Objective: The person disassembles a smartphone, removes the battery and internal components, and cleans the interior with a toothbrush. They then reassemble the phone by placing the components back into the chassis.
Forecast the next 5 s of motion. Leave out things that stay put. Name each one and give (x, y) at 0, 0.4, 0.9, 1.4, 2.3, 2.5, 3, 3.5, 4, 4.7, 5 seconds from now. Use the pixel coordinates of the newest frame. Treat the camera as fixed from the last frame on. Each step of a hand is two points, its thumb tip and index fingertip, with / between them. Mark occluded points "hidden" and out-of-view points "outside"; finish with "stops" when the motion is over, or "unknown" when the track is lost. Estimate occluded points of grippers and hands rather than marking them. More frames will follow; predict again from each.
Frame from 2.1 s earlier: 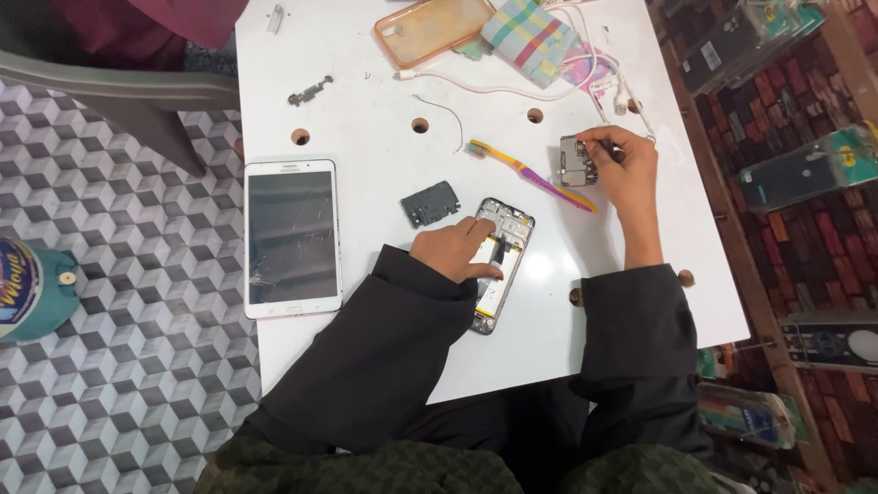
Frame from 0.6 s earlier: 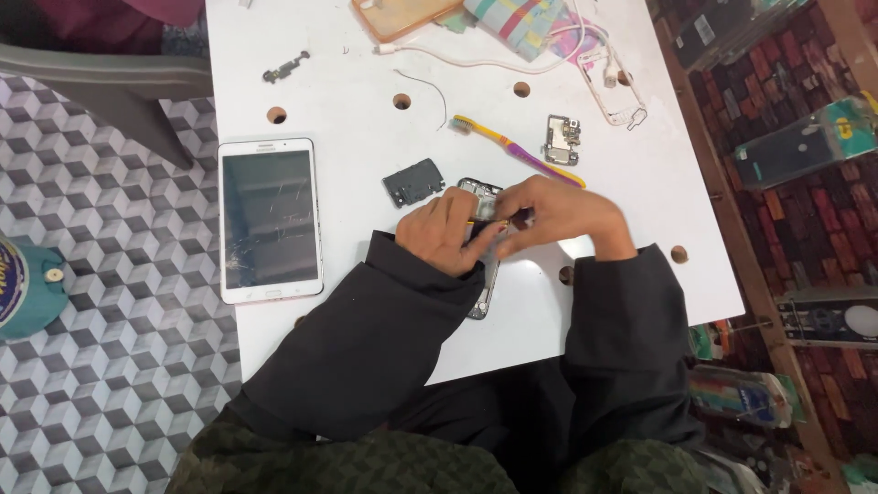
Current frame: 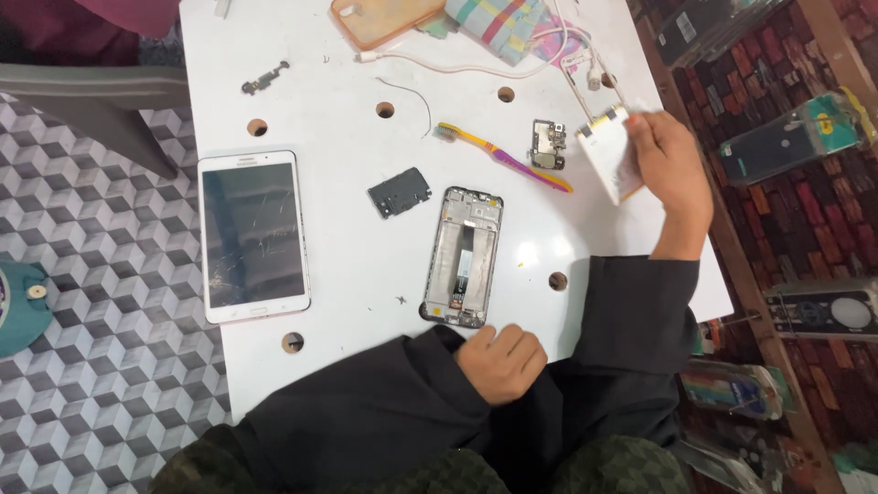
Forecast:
white phone battery with yellow edges: (613, 156) (629, 186) stops
small purple screwdriver with white cap: hidden hidden (601, 106) (459, 229) (453, 228) (451, 228) (452, 227) (461, 220) (506, 183) (522, 154) (513, 149)
small charging circuit board: (466, 317) (466, 317) (466, 317) (466, 317) (466, 317) (466, 317) (472, 279) (477, 286) (506, 251) (517, 256) (517, 256)
open smartphone chassis: (462, 257) (466, 255) (461, 231) stops
left hand: (528, 354)/(526, 347) (530, 340)/(521, 322) (534, 356)/(525, 324) (538, 379)/(528, 326) (537, 379)/(530, 327) (532, 378)/(530, 327) (532, 377)/(529, 325) (541, 382)/(529, 323) (530, 349)/(532, 299) (534, 331)/(525, 312) (536, 334)/(523, 313)
right hand: (633, 125)/(626, 134) (645, 156)/(652, 167) (602, 134)/(603, 73) (460, 220)/(459, 193) (448, 217)/(448, 188) (445, 217)/(443, 187) (447, 215)/(444, 186) (454, 207)/(450, 181) (502, 166)/(505, 136) (520, 151)/(541, 133) (508, 154)/(532, 123)

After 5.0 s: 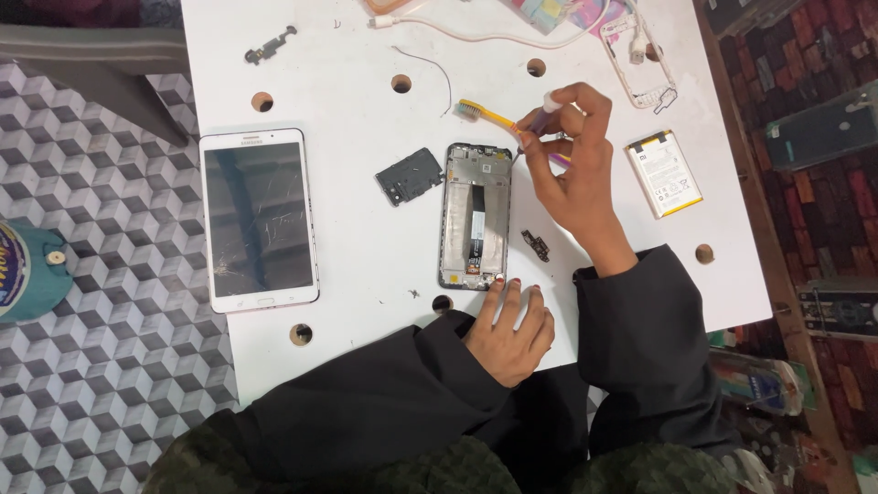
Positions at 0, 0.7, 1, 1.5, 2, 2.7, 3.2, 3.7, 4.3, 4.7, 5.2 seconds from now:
phone motherboard with metal shields: (580, 126) (580, 126) (580, 126) (580, 126) (580, 126) (580, 126) (580, 126) (580, 126) (578, 123) (580, 137) (478, 215)
small purple screwdriver with white cap: (536, 126) (537, 127) (538, 126) (531, 126) (537, 123) (536, 123) (536, 124) (594, 100) (600, 121) (622, 97) (537, 163)
left hand: (551, 330)/(538, 307) (550, 330)/(538, 304) (549, 330)/(538, 304) (548, 327)/(537, 303) (549, 327)/(538, 303) (550, 328)/(539, 302) (548, 329)/(539, 303) (546, 327)/(537, 303) (543, 365)/(544, 361) (537, 338)/(555, 328) (497, 254)/(471, 194)
right hand: (531, 132)/(560, 97) (532, 130)/(562, 98) (533, 130)/(561, 99) (526, 130)/(557, 99) (530, 130)/(563, 97) (529, 127)/(563, 95) (528, 127)/(561, 97) (589, 101)/(639, 65) (566, 151)/(593, 93) (585, 114)/(599, 96) (504, 189)/(507, 178)

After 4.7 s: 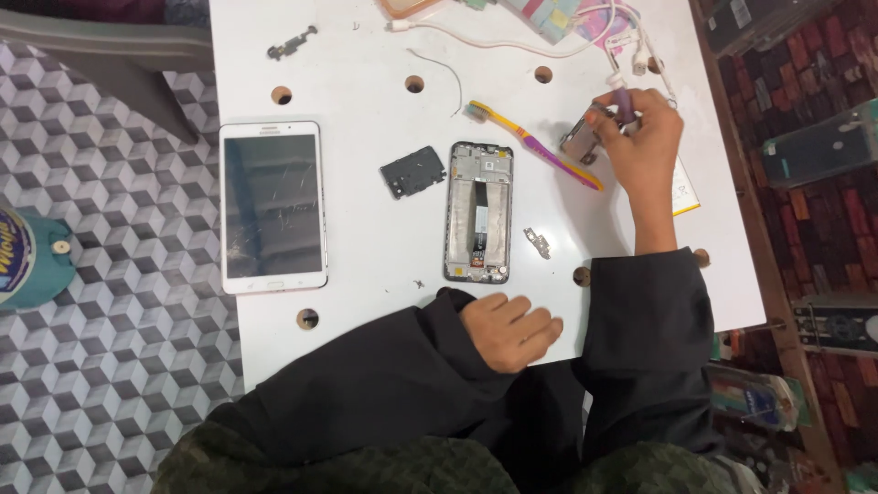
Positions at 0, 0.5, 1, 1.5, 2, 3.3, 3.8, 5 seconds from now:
phone motherboard with metal shields: (582, 141) (485, 210) (478, 212) (473, 203) (468, 201) (478, 210) (483, 214) (486, 222)
yellow and purple toothbrush: (534, 143) (534, 143) (534, 143) (517, 138) (551, 114) (550, 160) (543, 156) (552, 167)
small purple screwdriver with white cap: (621, 104) (540, 162) (572, 116) (568, 131) stops
left hand: (539, 331)/(557, 321) (503, 246)/(480, 186) (477, 219)/(477, 170) (489, 239)/(460, 154) (492, 234)/(456, 155) (497, 238)/(475, 168) (500, 244)/(473, 157) (502, 249)/(495, 185)
right hand: (586, 119)/(600, 103) (509, 187)/(512, 177) (571, 123)/(565, 103) (540, 156)/(546, 129) (569, 137)/(577, 124) (565, 173)/(564, 141) (555, 169)/(556, 139) (558, 177)/(559, 149)

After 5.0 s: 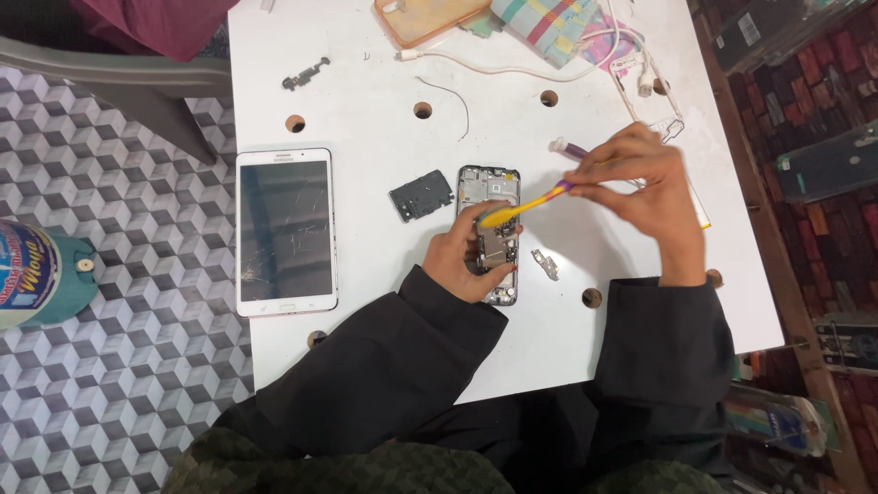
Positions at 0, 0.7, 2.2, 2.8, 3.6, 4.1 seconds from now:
phone motherboard with metal shields: (495, 242) (484, 230) (454, 194) stops
left hand: (511, 268)/(504, 206) (507, 255)/(484, 190) (465, 211)/(437, 165) (464, 215)/(442, 170) (460, 214)/(434, 170) (470, 222)/(444, 171)

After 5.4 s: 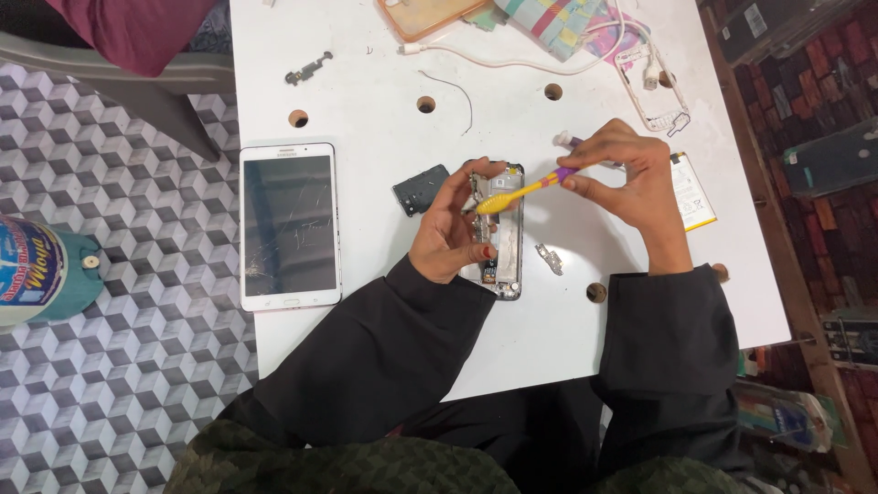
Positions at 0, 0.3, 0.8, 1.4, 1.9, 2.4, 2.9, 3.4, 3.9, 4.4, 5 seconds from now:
yellow and purple toothbrush: (554, 177) (557, 172) (554, 197) (548, 198) (548, 194) (562, 187) (563, 173) (566, 184) (571, 196) (575, 190) (573, 179)
left hand: (498, 255)/(486, 161) (502, 250)/(485, 161) (508, 256)/(484, 169) (506, 256)/(477, 165) (504, 256)/(476, 163) (499, 240)/(454, 171) (505, 244)/(459, 176) (499, 245)/(463, 172) (502, 247)/(461, 172) (500, 245)/(457, 169) (500, 244)/(465, 168)
right hand: (560, 190)/(562, 164) (565, 184)/(568, 157) (564, 204)/(564, 177) (559, 209)/(559, 182) (557, 206)/(559, 179) (573, 195)/(575, 168) (569, 188)/(574, 163) (579, 190)/(581, 166) (584, 204)/(585, 177) (585, 201)/(588, 171) (584, 187)/(590, 161)

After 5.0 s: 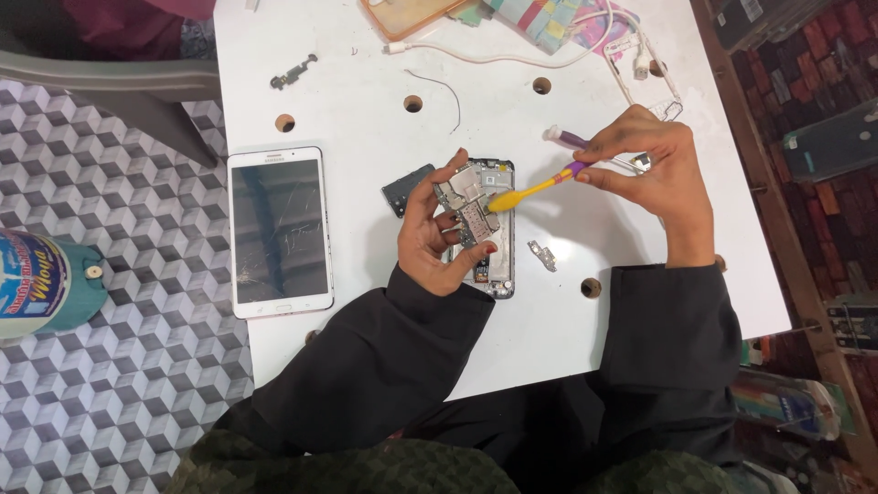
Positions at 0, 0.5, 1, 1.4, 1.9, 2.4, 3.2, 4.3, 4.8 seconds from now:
phone motherboard with metal shields: (466, 203) (474, 208) (481, 212) (490, 224) (495, 232) (487, 239) (471, 234) (459, 218) (462, 210)
yellow and purple toothbrush: (564, 174) (567, 168) (552, 200) (551, 186) (551, 169) (566, 178) (567, 180) (539, 181) (582, 114)
left hand: (490, 242)/(453, 167) (492, 245)/(462, 168) (496, 255)/(478, 172) (510, 268)/(491, 180) (509, 270)/(486, 172) (482, 264)/(492, 180) (426, 218)/(497, 192) (412, 191)/(474, 183) (450, 222)/(465, 183)
right hand: (575, 181)/(580, 155) (574, 179)/(580, 152) (565, 208)/(561, 180) (563, 198)/(563, 169) (560, 180)/(562, 153) (578, 186)/(580, 161) (578, 187)/(582, 161) (553, 194)/(551, 167) (587, 122)/(598, 108)

